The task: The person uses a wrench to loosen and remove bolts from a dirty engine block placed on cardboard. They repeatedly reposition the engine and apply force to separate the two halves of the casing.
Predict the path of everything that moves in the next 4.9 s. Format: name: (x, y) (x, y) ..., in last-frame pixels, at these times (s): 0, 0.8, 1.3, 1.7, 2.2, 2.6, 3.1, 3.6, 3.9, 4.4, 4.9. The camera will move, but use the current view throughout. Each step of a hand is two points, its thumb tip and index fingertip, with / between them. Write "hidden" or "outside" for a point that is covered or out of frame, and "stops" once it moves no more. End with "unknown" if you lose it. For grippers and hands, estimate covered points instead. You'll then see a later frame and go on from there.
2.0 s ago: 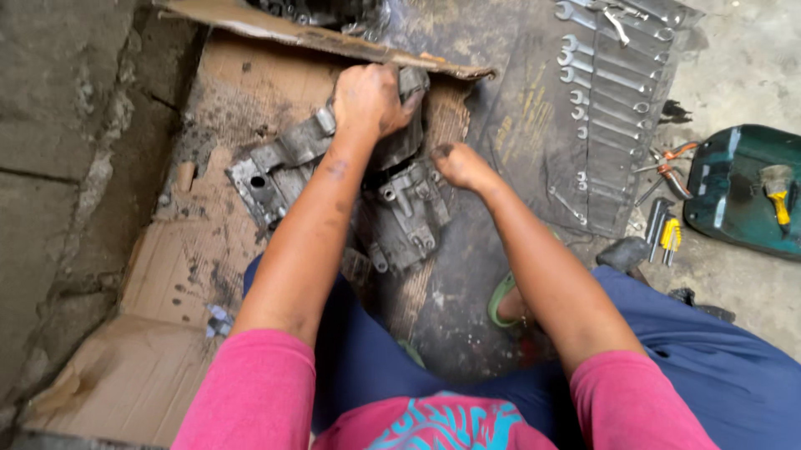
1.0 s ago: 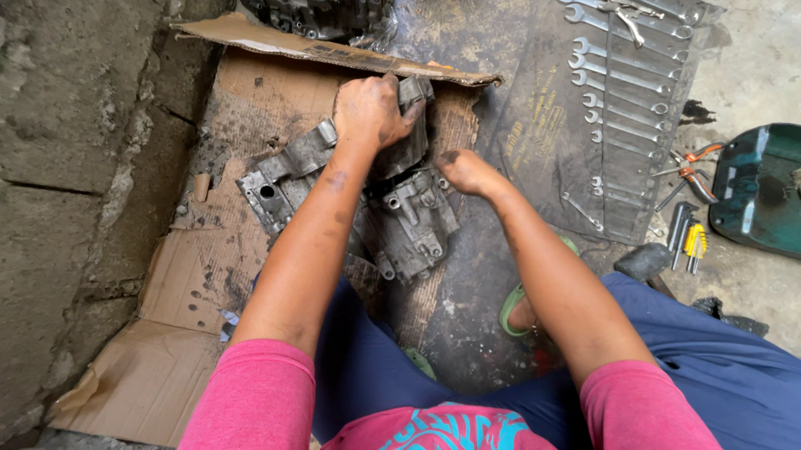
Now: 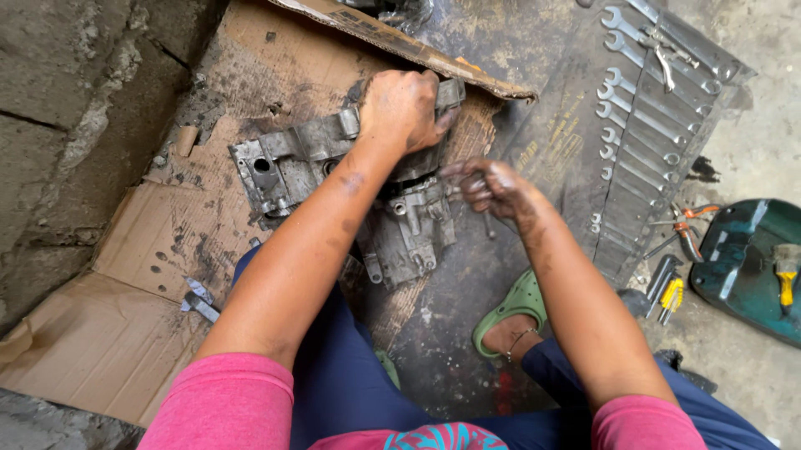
grey metal engine casing: (363, 172) (361, 171) (359, 170) (358, 169) (367, 173) (346, 175) (341, 178) (339, 180) (341, 177) (353, 173) (350, 175)
small silver combination wrench: (486, 212) (473, 204) (468, 203) (467, 208) (463, 214) (435, 230) (447, 216) stops
left hand: (453, 116)/(422, 94) (457, 117)/(427, 96) (451, 118)/(419, 97) (447, 117)/(413, 98) (454, 134)/(425, 83) (330, 232)/(326, 205) (340, 246)/(324, 215) (340, 240)/(332, 218) (353, 250)/(335, 211) (402, 245)/(374, 200) (384, 257)/(367, 203)
right hand: (470, 167)/(459, 173) (443, 170)/(457, 178) (434, 175)/(445, 181) (434, 179)/(441, 185) (433, 191)/(440, 193) (394, 210)/(405, 216) (406, 207)/(410, 201) (411, 202)/(414, 202) (410, 207)/(413, 209) (414, 213)/(399, 212) (414, 213)/(404, 208)

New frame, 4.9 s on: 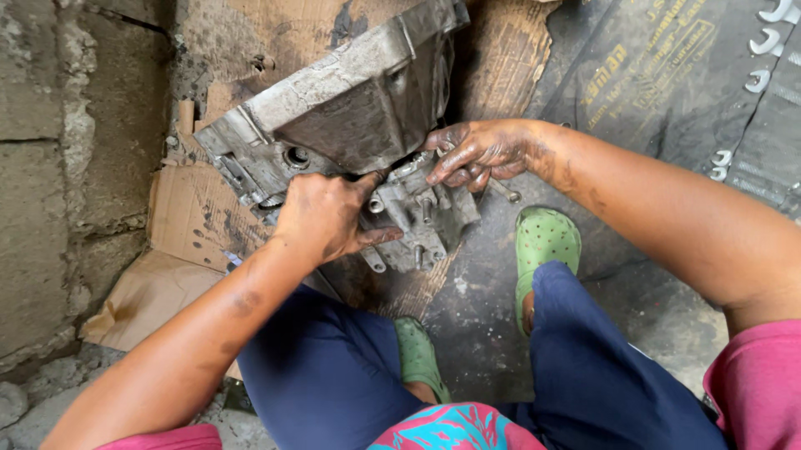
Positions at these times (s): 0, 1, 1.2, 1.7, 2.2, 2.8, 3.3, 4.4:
small silver combination wrench: (486, 179) (469, 181) (468, 181) (459, 184) (463, 182) (461, 193) (462, 186) (468, 193)
left hand: (395, 238)/(375, 170) (354, 218)/(343, 185) (360, 223)/(343, 185) (357, 221)/(343, 186) (332, 192)/(355, 171) (336, 199)/(358, 175) (330, 197)/(361, 173) (340, 186)/(370, 167)
right hand: (437, 174)/(427, 166) (419, 176)/(405, 171) (416, 178)/(401, 171) (408, 170)/(412, 169) (411, 170)/(421, 168) (412, 179)/(408, 176) (404, 181)/(415, 181) (418, 179)/(409, 171)

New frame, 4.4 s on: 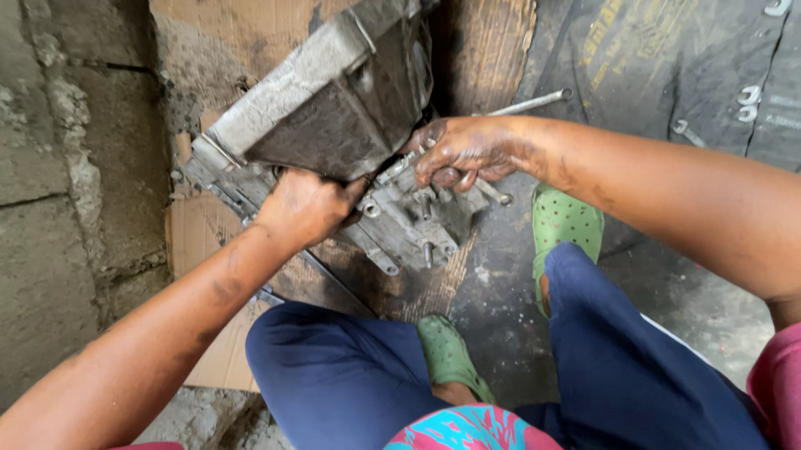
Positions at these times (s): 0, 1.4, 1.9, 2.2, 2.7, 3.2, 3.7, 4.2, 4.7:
grey metal engine casing: (340, 138) (342, 133) (342, 136) (340, 132) (338, 135) (339, 132) (340, 135) (346, 134) (381, 109)
small silver combination wrench: (473, 179) (487, 174) (484, 172) (483, 177) (478, 179) (479, 168) (483, 174) (518, 155) (563, 119)
left hand: (341, 194)/(368, 169) (358, 200)/(382, 172) (354, 197)/(376, 167) (353, 198)/(373, 170) (359, 210)/(372, 167) (361, 212)/(373, 168) (366, 212)/(377, 162) (365, 200)/(355, 166) (407, 177)/(403, 142)
right hand: (418, 173)/(409, 167) (433, 171)/(414, 161) (425, 171)/(432, 177) (428, 175)/(409, 165) (420, 178)/(409, 166) (420, 173)/(425, 175) (423, 172)/(407, 158) (457, 144)/(444, 138) (521, 91)/(499, 88)

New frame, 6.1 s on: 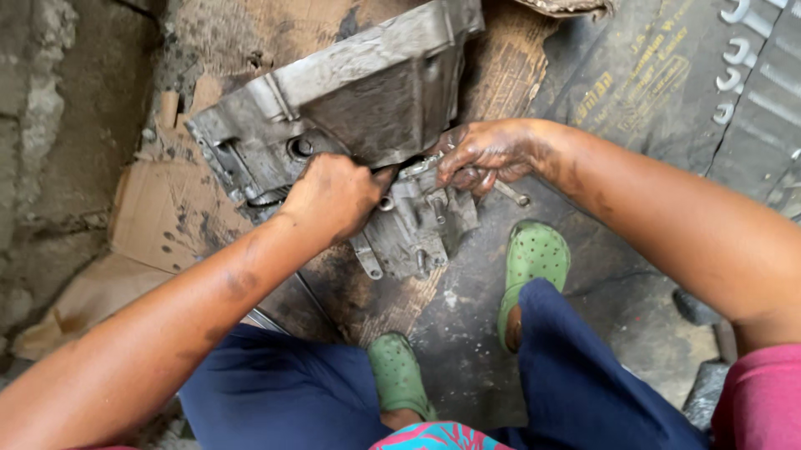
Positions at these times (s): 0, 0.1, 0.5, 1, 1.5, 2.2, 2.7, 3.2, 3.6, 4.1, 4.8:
small silver combination wrench: (492, 181) (485, 187) (484, 187) (472, 184) (461, 192) (457, 181) (456, 179) (455, 188) (447, 192) stops
left hand: (364, 193)/(383, 170) (358, 194)/(380, 172) (344, 201)/(366, 177) (334, 202)/(359, 173) (336, 205)/(349, 179) (332, 202)/(348, 174) (328, 201)/(354, 169) (334, 209)/(355, 168) (334, 208)/(358, 165) (332, 208)/(358, 165) (333, 207)/(348, 165)
right hand: (441, 176)/(437, 174) (436, 178)/(430, 175) (428, 181)/(424, 176) (421, 178)/(398, 168) (412, 182)/(401, 174) (404, 175)/(407, 171) (403, 175)/(406, 172) (402, 177)/(401, 170) (397, 175)/(393, 173) (393, 174)/(397, 176) (394, 174)/(400, 176)

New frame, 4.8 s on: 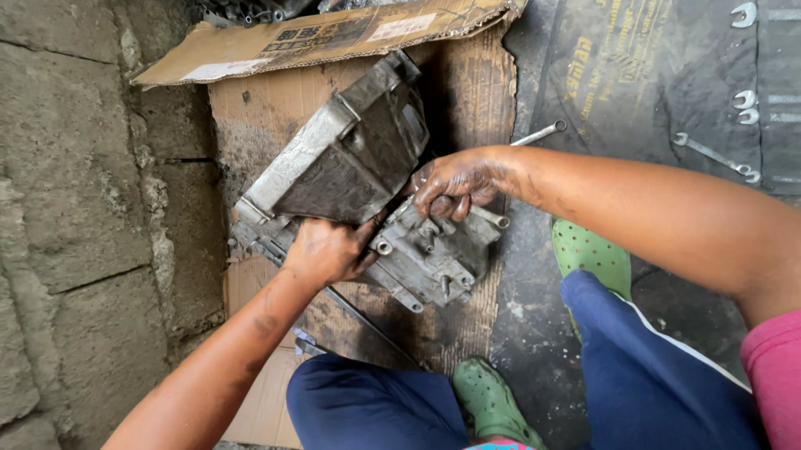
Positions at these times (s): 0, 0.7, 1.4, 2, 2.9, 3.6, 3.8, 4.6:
small silver combination wrench: (471, 209) (477, 208) (481, 210) (472, 209) (478, 207) (483, 204) (480, 202) (508, 191)
right hand: (417, 209)/(423, 209) (424, 209)/(423, 206) (425, 212)/(420, 212) (417, 212)/(424, 211) (425, 209)/(427, 207) (430, 208)/(424, 206) (422, 208)/(435, 211) (449, 193)/(429, 185)

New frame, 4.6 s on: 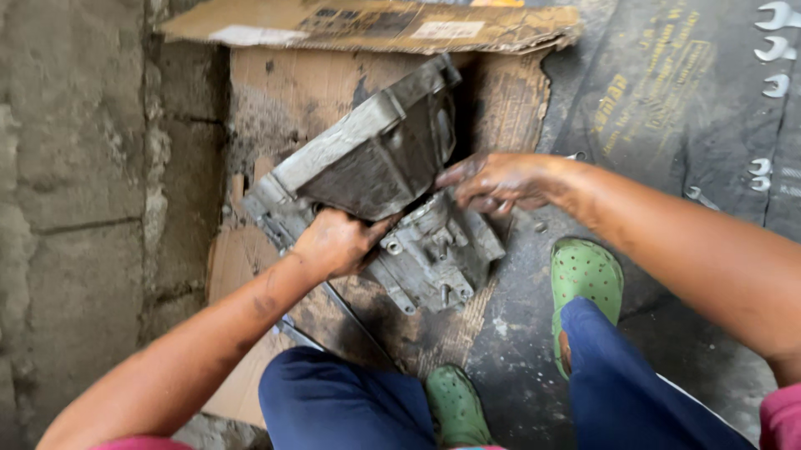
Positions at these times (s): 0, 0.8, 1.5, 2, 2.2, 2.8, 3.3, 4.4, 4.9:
small silver combination wrench: (516, 210) (560, 173) (490, 154) (482, 155) (483, 153) (490, 149) (477, 190) (453, 176) (457, 164)
left hand: (366, 251)/(394, 212) (368, 253)/(396, 212) (376, 146)/(326, 144) (383, 140)/(327, 141) (386, 143)/(331, 148) (375, 148)/(324, 157) (376, 146)/(322, 155) (376, 143)/(318, 160) (372, 144)/(315, 161)
right hand: (458, 201)/(438, 189) (516, 144)/(492, 132) (509, 161)/(514, 153) (487, 155)/(487, 148) (487, 151)/(489, 145) (493, 133)/(483, 120) (471, 178)/(461, 157) (459, 173)/(475, 172) (461, 156)/(477, 155)

